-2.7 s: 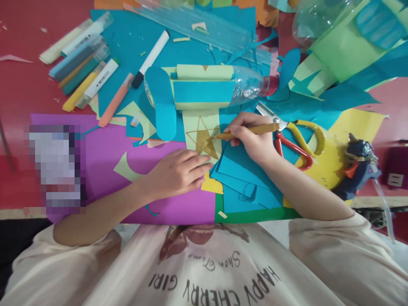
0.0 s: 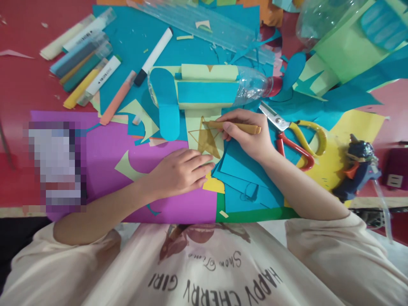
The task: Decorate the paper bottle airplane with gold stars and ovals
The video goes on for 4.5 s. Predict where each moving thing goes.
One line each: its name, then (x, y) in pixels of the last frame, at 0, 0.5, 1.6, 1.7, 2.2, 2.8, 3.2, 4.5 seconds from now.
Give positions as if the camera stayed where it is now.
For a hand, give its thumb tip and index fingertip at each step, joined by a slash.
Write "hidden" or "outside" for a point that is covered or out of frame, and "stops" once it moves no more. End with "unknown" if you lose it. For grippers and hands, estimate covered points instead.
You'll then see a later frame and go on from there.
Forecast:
right hand: (218, 123)/(217, 126) (222, 122)/(220, 128) (225, 119)/(220, 123) (224, 119)/(219, 123) (220, 123)/(218, 130) (223, 120)/(219, 125) (226, 119)/(222, 127) (226, 117)/(223, 126)

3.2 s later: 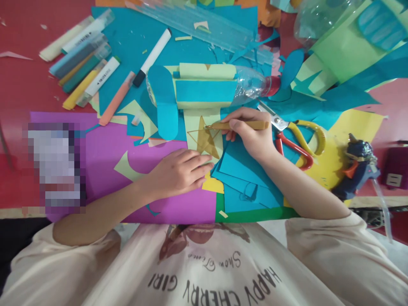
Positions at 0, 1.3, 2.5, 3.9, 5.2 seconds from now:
gold marker pen: (238, 125) (238, 125) (246, 121) (248, 124) (244, 124)
right hand: (224, 119)/(221, 128) (224, 117)/(222, 126) (238, 110)/(223, 120) (224, 116)/(227, 131) (221, 117)/(227, 131)

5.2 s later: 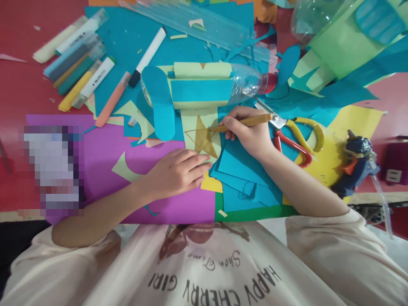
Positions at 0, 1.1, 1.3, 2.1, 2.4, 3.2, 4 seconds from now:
gold marker pen: (242, 123) (245, 123) (247, 122) (250, 121) (246, 121) (246, 121) (250, 120)
right hand: (219, 116)/(225, 131) (222, 117)/(229, 132) (224, 112)/(228, 129) (227, 112)/(228, 128) (222, 111)/(226, 128) (222, 112)/(228, 128) (226, 111)/(228, 126)

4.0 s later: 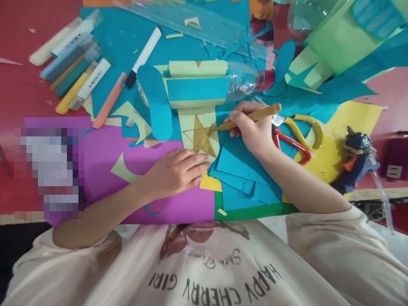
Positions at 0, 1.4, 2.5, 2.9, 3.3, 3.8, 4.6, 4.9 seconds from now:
gold marker pen: (248, 118) (247, 119) (249, 118) (250, 121) (249, 119) (217, 131) (213, 137) (214, 137)
right hand: (223, 110)/(226, 125) (224, 112)/(228, 128) (226, 108)/(230, 126) (226, 109)/(226, 126) (225, 109)/(226, 126) (207, 137)/(196, 128) (203, 140)/(194, 136) (205, 140)/(196, 137)

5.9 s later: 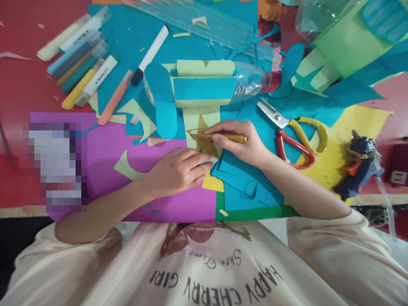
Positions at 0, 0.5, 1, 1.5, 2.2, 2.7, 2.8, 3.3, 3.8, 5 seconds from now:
gold marker pen: (220, 137) (221, 138) (222, 134) (224, 133) (226, 137) (224, 133) (224, 134) (227, 133) (226, 135) (227, 131)
right hand: (210, 137)/(202, 137) (212, 136)/(205, 138) (212, 134)/(206, 135) (214, 130)/(208, 134) (213, 134)/(209, 140) (213, 131)/(210, 135) (212, 132)/(210, 137) (217, 128)/(212, 136) (213, 131)/(211, 139) (217, 126)/(213, 134)

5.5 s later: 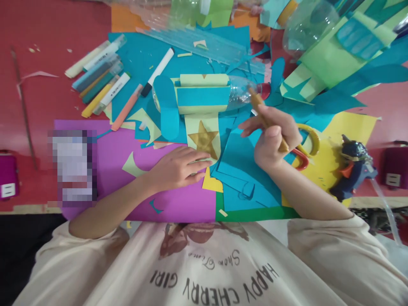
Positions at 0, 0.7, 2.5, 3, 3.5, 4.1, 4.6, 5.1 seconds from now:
gold marker pen: (268, 119) (271, 78) (357, 97) (275, 104) (325, 89) (279, 104) (262, 105) (259, 107)
plastic bottle airplane with paper wings: (206, 96) (203, 87) (214, 90) (219, 122) (215, 106) (225, 122) stops
left hand: (204, 172)/(210, 165) (185, 140)/(191, 144) (160, 114)/(156, 106) (178, 133)/(177, 117) (183, 134)/(185, 107) (185, 142)/(188, 118) (186, 143)/(188, 119) (189, 140)/(188, 119)
right hand: (267, 127)/(244, 111) (248, 102)/(249, 85) (273, 138)/(283, 112) (260, 141)/(256, 107) (244, 132)/(235, 110) (237, 95)/(228, 109) (204, 106)/(227, 118) (205, 103)/(232, 117)

